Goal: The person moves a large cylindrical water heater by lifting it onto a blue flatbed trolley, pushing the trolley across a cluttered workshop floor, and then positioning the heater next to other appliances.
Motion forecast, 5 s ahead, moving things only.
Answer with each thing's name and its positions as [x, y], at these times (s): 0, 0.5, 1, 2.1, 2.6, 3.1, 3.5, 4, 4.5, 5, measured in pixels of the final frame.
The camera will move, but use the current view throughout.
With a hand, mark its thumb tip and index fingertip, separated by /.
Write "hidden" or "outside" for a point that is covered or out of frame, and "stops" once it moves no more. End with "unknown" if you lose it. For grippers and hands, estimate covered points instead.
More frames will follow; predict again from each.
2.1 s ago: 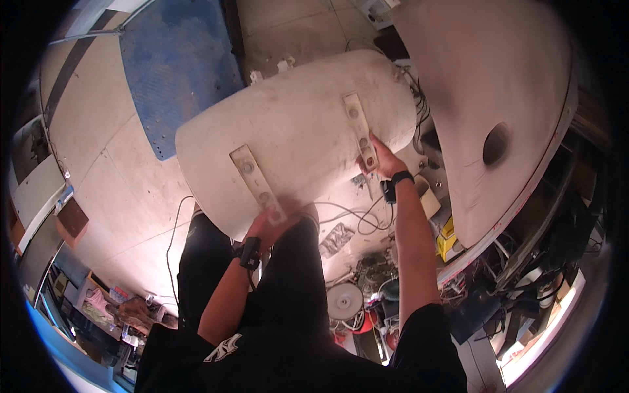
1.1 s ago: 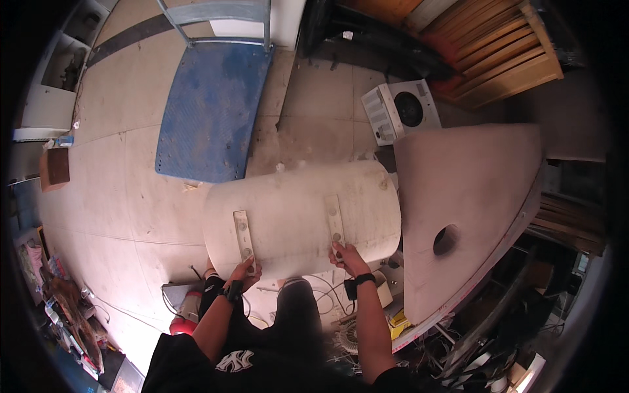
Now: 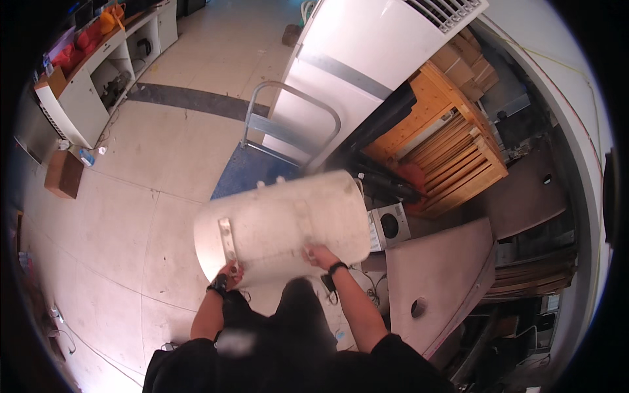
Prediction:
white cylindrical water heater: [281, 228] [257, 199] [251, 193] [250, 199] [248, 195] [250, 193] [250, 193] [250, 193] [252, 195] [237, 199]
left hand: [237, 260]/[238, 268] [223, 235]/[226, 241] [226, 232]/[229, 239] [206, 263]/[205, 266] [116, 318]/[120, 321] [125, 165]/[123, 167] [210, 123]/[214, 128] [192, 91]/[190, 94] [243, 59]/[241, 60] [243, 75]/[251, 76]
right hand: [309, 247]/[307, 253] [274, 191]/[275, 198] [269, 182]/[272, 190] [275, 176]/[280, 177] [267, 184]/[274, 189] [194, 327]/[189, 328] [179, 204]/[178, 205] [262, 96]/[265, 105] [258, 101]/[251, 108] [215, 107]/[213, 112]

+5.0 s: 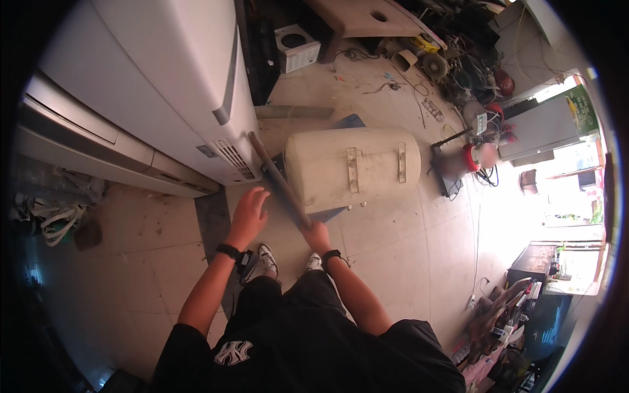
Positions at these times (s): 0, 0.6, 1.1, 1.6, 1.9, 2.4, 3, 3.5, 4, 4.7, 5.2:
white cylindrical water heater: [351, 167] [353, 178] [349, 191] [337, 205] [329, 212] [311, 232] [292, 259] [274, 280] [255, 295] [220, 303] [195, 309]
blue flatbed trolley: [311, 175] [319, 192] [322, 205] [309, 214] [304, 219] [286, 233] [270, 250] [257, 264] [243, 277] [215, 285] [195, 293]
left hand: [264, 211]/[267, 196] [278, 223]/[282, 217] [283, 255]/[284, 250] [263, 272]/[264, 267] [252, 281]/[254, 276] [220, 285]/[221, 283] [193, 291]/[195, 287] [177, 307]/[181, 304] [163, 320]/[168, 317] [142, 323]/[143, 320] [126, 327]/[128, 324]
right hand: [303, 228]/[306, 227] [333, 265]/[335, 260] [340, 285]/[343, 284] [323, 298]/[325, 298] [311, 311]/[313, 310] [273, 325]/[276, 325] [237, 337]/[240, 336] [221, 349]/[223, 349] [195, 356]/[199, 357] [172, 358]/[173, 357] [155, 359]/[156, 359]

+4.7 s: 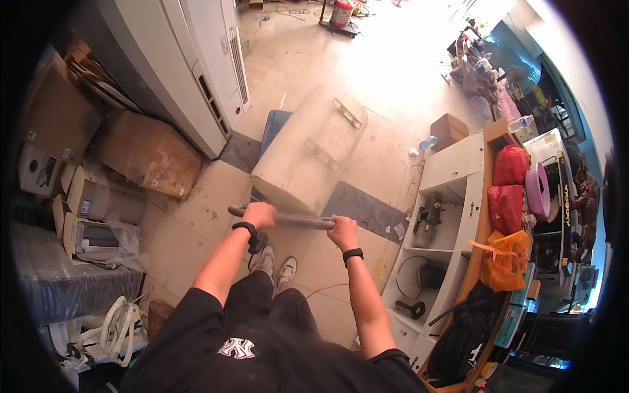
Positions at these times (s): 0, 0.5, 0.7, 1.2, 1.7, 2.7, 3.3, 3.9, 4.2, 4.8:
white cylindrical water heater: [310, 148] [289, 191] [279, 214] [257, 269] [233, 321] [214, 388] outside outside outside outside
blue flatbed trolley: [294, 173] [274, 215] [265, 238] [248, 292] [227, 335] [213, 392] outside outside outside outside
left hand: [270, 222]/[269, 219] [259, 264]/[258, 261] [249, 282]/[249, 279] [234, 325]/[235, 321] [225, 360]/[223, 356] outside outside outside outside outside
right hand: [333, 227]/[333, 225] [323, 268]/[323, 267] [313, 286]/[314, 284] [295, 325]/[297, 324] [276, 367]/[279, 365] outside outside outside outside outside

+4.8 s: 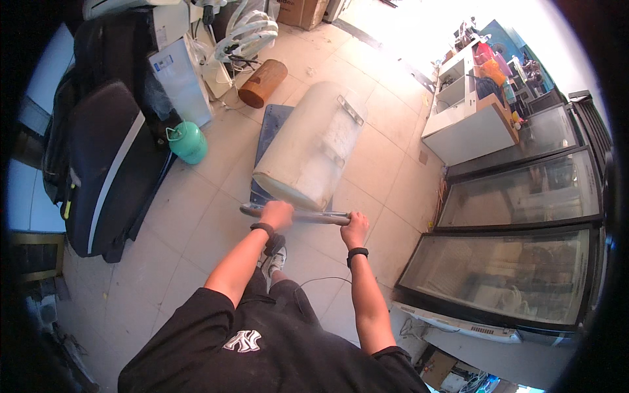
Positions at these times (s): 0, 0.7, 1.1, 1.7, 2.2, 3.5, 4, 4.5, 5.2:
white cylindrical water heater: [310, 145] [266, 211] [244, 245] [212, 291] [194, 321] [155, 354] [144, 360] [139, 369] [139, 380]
blue flatbed trolley: [294, 168] [251, 235] [233, 267] [207, 309] [196, 337] [157, 364] [144, 365] [139, 373] [143, 386]
left hand: [287, 220]/[287, 215] [253, 291]/[252, 286] [238, 315]/[236, 311] [236, 363]/[232, 358] [225, 383]/[222, 377] [173, 392]/[171, 388] [158, 391]/[157, 388] outside/[147, 390] outside
right hand: [349, 222]/[349, 219] [316, 287]/[316, 283] [299, 311]/[300, 306] [290, 346]/[290, 344] [269, 369]/[268, 368] outside/[209, 392] outside outside outside

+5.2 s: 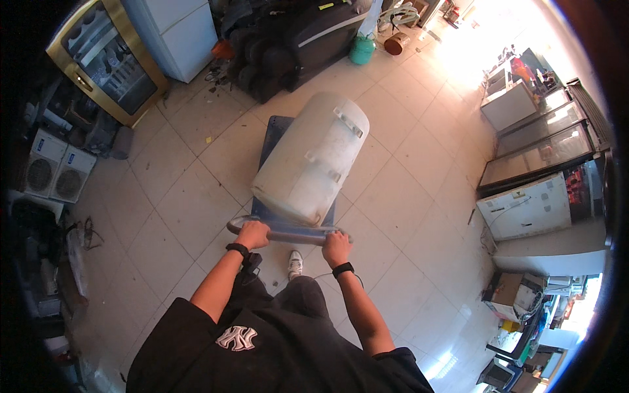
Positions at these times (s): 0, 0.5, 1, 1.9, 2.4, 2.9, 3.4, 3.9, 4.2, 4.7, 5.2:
white cylindrical water heater: [312, 158] [280, 186] [251, 224] [192, 263] [177, 273] [151, 284] [149, 297] [144, 304] [131, 301] [110, 292] [93, 276]
blue flatbed trolley: [296, 184] [262, 207] [237, 247] [190, 287] [176, 295] [149, 299] [149, 312] [142, 315] [128, 308] [106, 296] [89, 274]
left hand: [265, 240]/[266, 235] [244, 263]/[244, 258] [209, 308]/[209, 303] [174, 330]/[175, 326] [159, 338]/[160, 335] [144, 329]/[143, 325] [145, 344]/[144, 340] [144, 353]/[144, 350] [127, 334]/[126, 332] [101, 307]/[99, 304] [83, 288]/[83, 287]
right hand: [330, 243]/[328, 241] [307, 270]/[306, 269] [267, 313]/[267, 313] [221, 334]/[221, 332] [200, 346]/[200, 343] [182, 343]/[182, 341] [181, 354]/[182, 352] [176, 366]/[177, 364] [160, 353]/[163, 352] [112, 319]/[114, 317] [95, 305]/[97, 302]

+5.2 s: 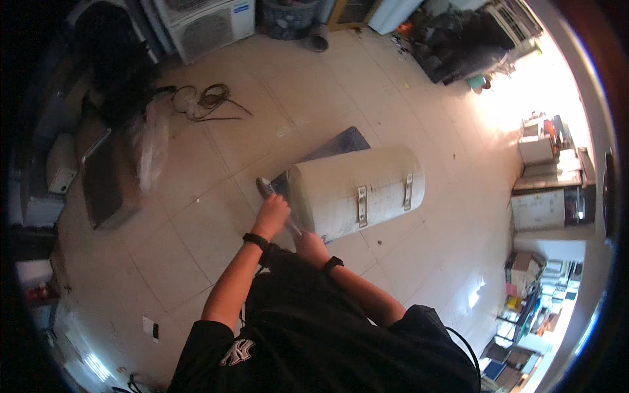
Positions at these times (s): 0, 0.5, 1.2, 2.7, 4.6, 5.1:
white cylindrical water heater: [356, 192] [325, 187] [300, 211] [342, 322] [448, 368] outside
blue flatbed trolley: [326, 191] [288, 197] [266, 234] [357, 346] [449, 364] outside
left hand: [285, 216]/[284, 214] [261, 235]/[262, 232] [211, 297]/[210, 290] outside [447, 392]/outside outside
right hand: [297, 244]/[301, 239] [280, 260]/[286, 254] [242, 304]/[243, 301] [442, 344]/[443, 339] [485, 317]/[479, 309] [470, 363]/[466, 356]

